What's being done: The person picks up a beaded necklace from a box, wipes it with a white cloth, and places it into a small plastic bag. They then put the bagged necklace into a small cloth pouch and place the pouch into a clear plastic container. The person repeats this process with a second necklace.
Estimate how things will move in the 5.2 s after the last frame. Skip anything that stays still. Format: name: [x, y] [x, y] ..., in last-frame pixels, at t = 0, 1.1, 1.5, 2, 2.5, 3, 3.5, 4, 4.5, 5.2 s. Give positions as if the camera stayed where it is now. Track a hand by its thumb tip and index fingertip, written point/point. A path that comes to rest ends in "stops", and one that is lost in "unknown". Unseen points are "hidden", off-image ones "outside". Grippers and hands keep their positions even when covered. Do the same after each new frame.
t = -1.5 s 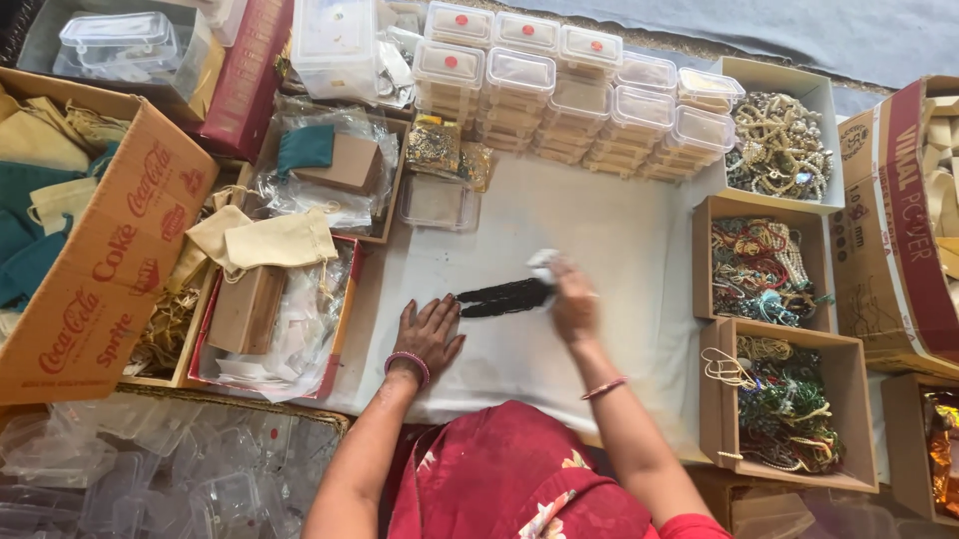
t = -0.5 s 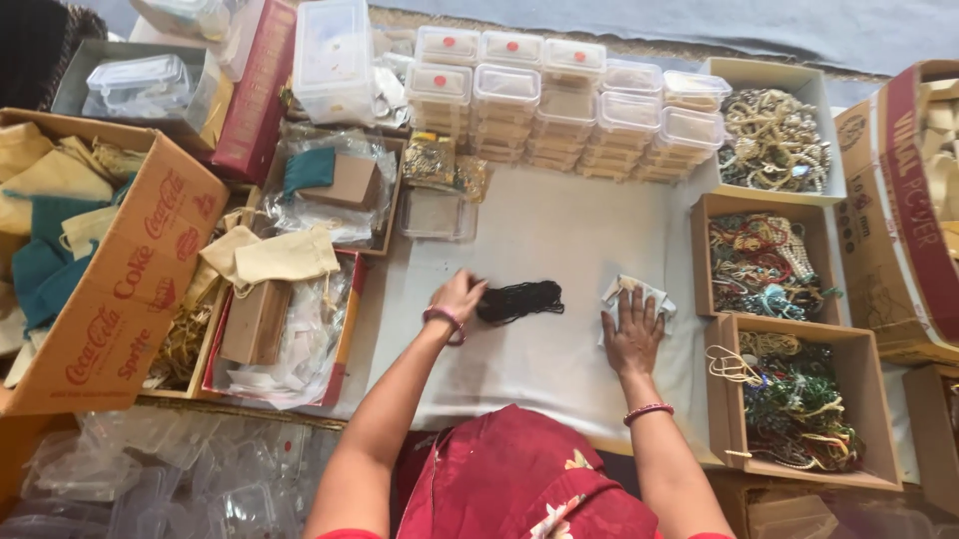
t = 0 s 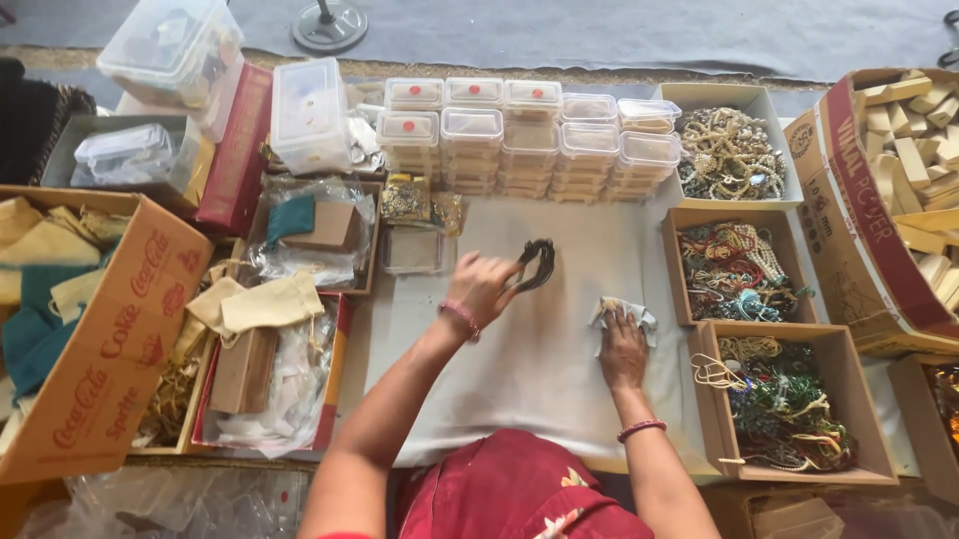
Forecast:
black beaded necklace: [535, 265] [488, 319] [464, 336] [514, 296] [484, 318] [467, 323] [501, 294] [495, 294] [469, 317] [472, 323]
white wiping cloth: [623, 316] [538, 273] [489, 300] [470, 315] [528, 271] [514, 277] [458, 313] [438, 318] [512, 273] [598, 317]
left hand: [515, 290]/[515, 273] [451, 373]/[450, 361] [445, 375]/[447, 361] [447, 376]/[442, 350] [446, 373]/[440, 346] [443, 372]/[436, 345] [438, 373]/[432, 346] [439, 373]/[430, 352] [435, 374]/[429, 344] [440, 356]/[432, 351]
right hand: [606, 329]/[610, 308] [545, 291]/[536, 276] [470, 341]/[464, 308] [466, 345]/[450, 330] [524, 289]/[516, 272] [495, 315]/[495, 279] [444, 361]/[440, 322] [442, 352]/[427, 329] [529, 295]/[515, 275] [543, 315]/[544, 288]

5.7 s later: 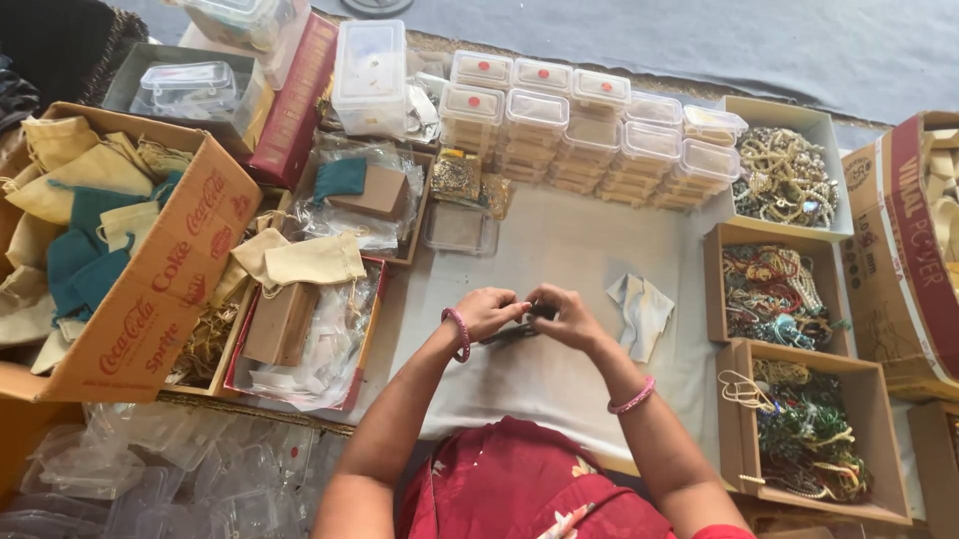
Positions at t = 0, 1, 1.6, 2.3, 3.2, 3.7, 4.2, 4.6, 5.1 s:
black beaded necklace: [524, 320] [517, 310] [506, 303] [492, 301] [510, 342] [504, 325] [496, 325] stops
left hand: [524, 307]/[515, 316] [510, 278]/[521, 287] [509, 312]/[503, 316] [492, 311]/[496, 299] [501, 356]/[518, 342] [498, 327]/[511, 320] [478, 311]/[494, 320] [481, 313]/[500, 316] [483, 320]/[498, 321]
right hand: [529, 317]/[529, 305] [530, 298]/[523, 294] [514, 305]/[513, 299] [502, 319]/[508, 310] [514, 345]/[505, 317] [503, 334]/[498, 310] [496, 334]/[490, 308] [497, 329]/[492, 307] [491, 339]/[489, 315]

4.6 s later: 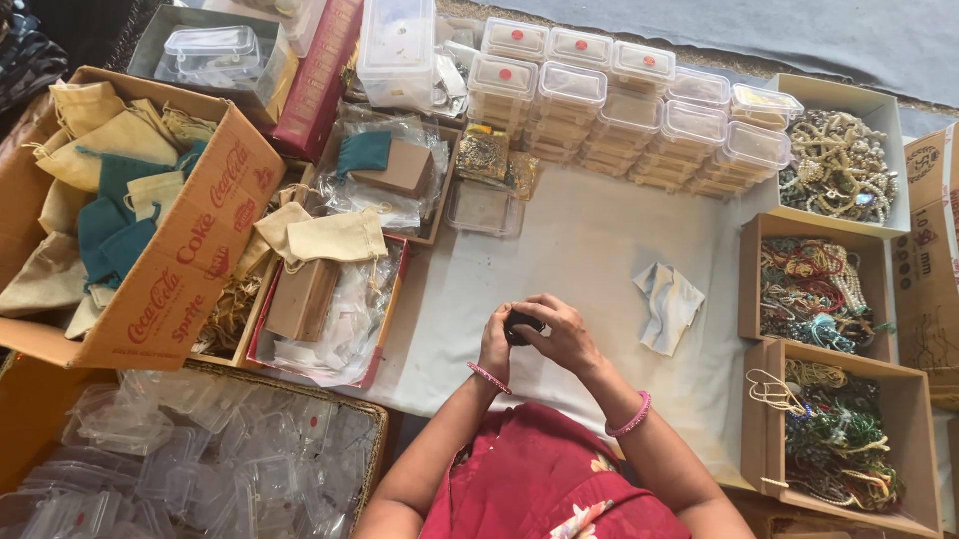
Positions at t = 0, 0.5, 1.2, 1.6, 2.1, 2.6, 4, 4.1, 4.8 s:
black beaded necklace: [520, 325] [519, 330] [522, 324] [539, 319] [552, 328] [555, 331] [552, 328] [552, 327] [578, 329]
small clear plastic bag: hidden hidden hidden hidden hidden hidden hidden [410, 182] [523, 285]
left hand: [504, 310]/[524, 314] [505, 316]/[521, 318] [536, 331]/[526, 307] [525, 323]/[528, 302] [432, 223]/[433, 214] [395, 179]/[388, 178] [415, 179]/[410, 179] [406, 175]/[403, 177] [527, 343]/[524, 334]
right hand: [520, 328]/[517, 305] [514, 338]/[513, 314] [530, 320]/[530, 304] [553, 303]/[539, 304] [563, 309]/[544, 317] [565, 312]/[545, 318] [562, 309]/[541, 313] [563, 309]/[541, 313] [588, 313]/[567, 314]

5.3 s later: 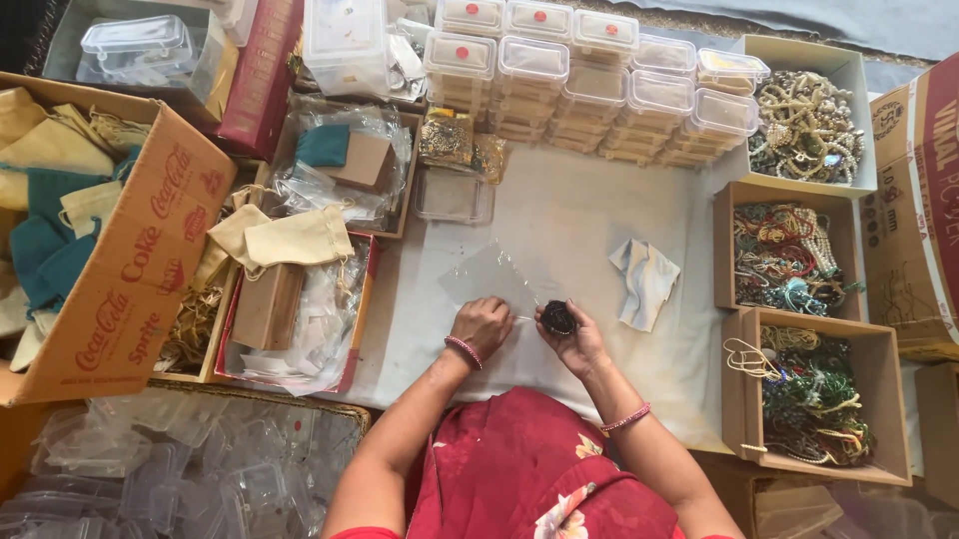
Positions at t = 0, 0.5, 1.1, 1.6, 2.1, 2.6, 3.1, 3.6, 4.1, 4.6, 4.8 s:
black beaded necklace: [557, 317] [543, 335] [542, 334] [543, 300] [525, 281] [516, 296] [493, 290] [505, 292] [526, 315] [510, 294] [515, 292]
small clear plastic bag: [487, 281] [489, 285] [507, 293] [514, 266] [522, 272] [516, 285] [517, 267] [526, 277] [538, 301] [537, 278] [540, 269]
left hand: [510, 316]/[505, 313] [513, 303]/[507, 307] [503, 294]/[503, 292] [510, 304]/[525, 280] [513, 286]/[528, 261] [489, 275]/[469, 240] [482, 283]/[483, 268] [502, 288]/[509, 259] [525, 317]/[529, 298] [511, 301]/[514, 282] [502, 286]/[515, 272]
right hand: [570, 301]/[550, 304] [555, 307]/[535, 319] [543, 315]/[536, 316] [562, 281]/[538, 284] [539, 297]/[543, 271] [520, 271]/[525, 268] [548, 263]/[559, 227] [562, 279]/[563, 246] [556, 289]/[555, 273] [561, 288]/[564, 267] [574, 273]/[571, 265]

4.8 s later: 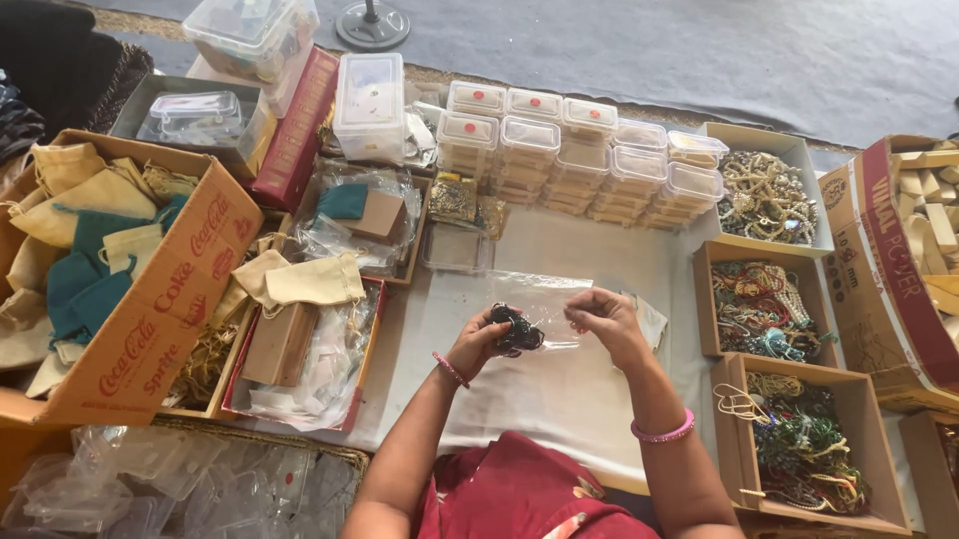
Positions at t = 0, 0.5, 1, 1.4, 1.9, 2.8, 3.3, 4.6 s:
black beaded necklace: [515, 331] [520, 337] [518, 325] [538, 335] [530, 337] [517, 342] [518, 348] [521, 350]
small clear plastic bag: [538, 310] [542, 326] [543, 313] [555, 306] [544, 309] [516, 329] [528, 339] [525, 344]
left hand: [503, 325]/[516, 313] [511, 323]/[519, 312] [493, 317]/[511, 315] [536, 345]/[520, 318] [541, 351]/[533, 316] [516, 327]/[511, 305] [511, 363]/[507, 327] [515, 359]/[518, 345]
right hand: [570, 313]/[566, 306] [569, 319]/[566, 317] [564, 337]/[541, 323] [549, 310]/[544, 303] [544, 320]/[536, 307] [528, 357]/[525, 331] [551, 325]/[549, 315] [528, 342]/[526, 335]

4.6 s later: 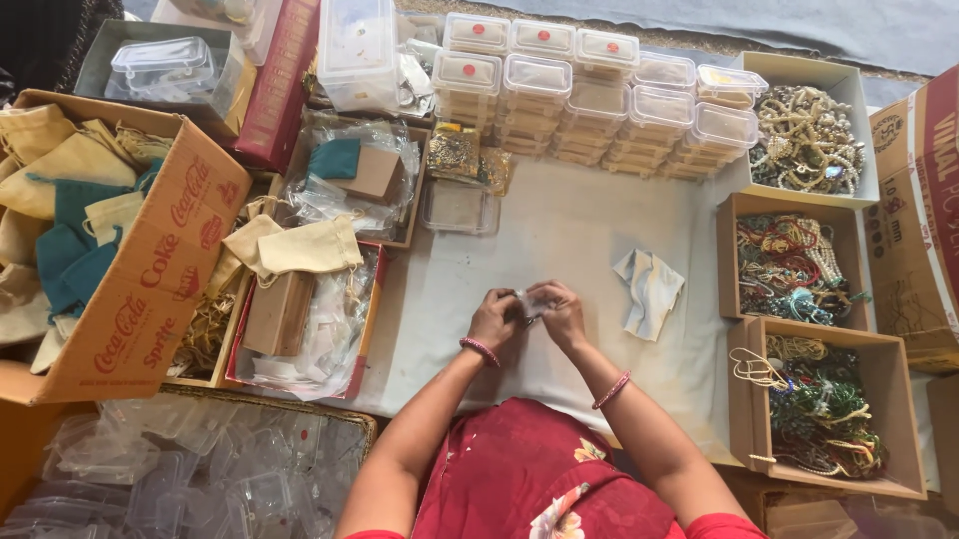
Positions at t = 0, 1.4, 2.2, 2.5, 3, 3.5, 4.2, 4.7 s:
black beaded necklace: [526, 310] [528, 312] [542, 320] [535, 302] [527, 332] [535, 317] [507, 305] hidden
small clear plastic bag: [530, 304] [527, 309] [542, 317] [535, 299] [527, 330] [535, 317] [507, 305] hidden
cream drawstring cloth pouch: [309, 247] [309, 247] [402, 235] [495, 275] [499, 281] [533, 274] [538, 268] [540, 255]
left hand: [520, 319]/[523, 305] [508, 283]/[495, 263] [437, 248]/[440, 240] [517, 295]/[520, 287] [522, 304]/[527, 299] [516, 314]/[520, 295] [513, 311]/[509, 301] [520, 299]/[518, 290]
right hand: [534, 302]/[531, 296] [544, 309]/[542, 300] [558, 315]/[553, 313] [548, 305]/[552, 299] [531, 323]/[532, 316] [548, 309]/[548, 303] [537, 303]/[532, 281] [543, 289]/[538, 270]

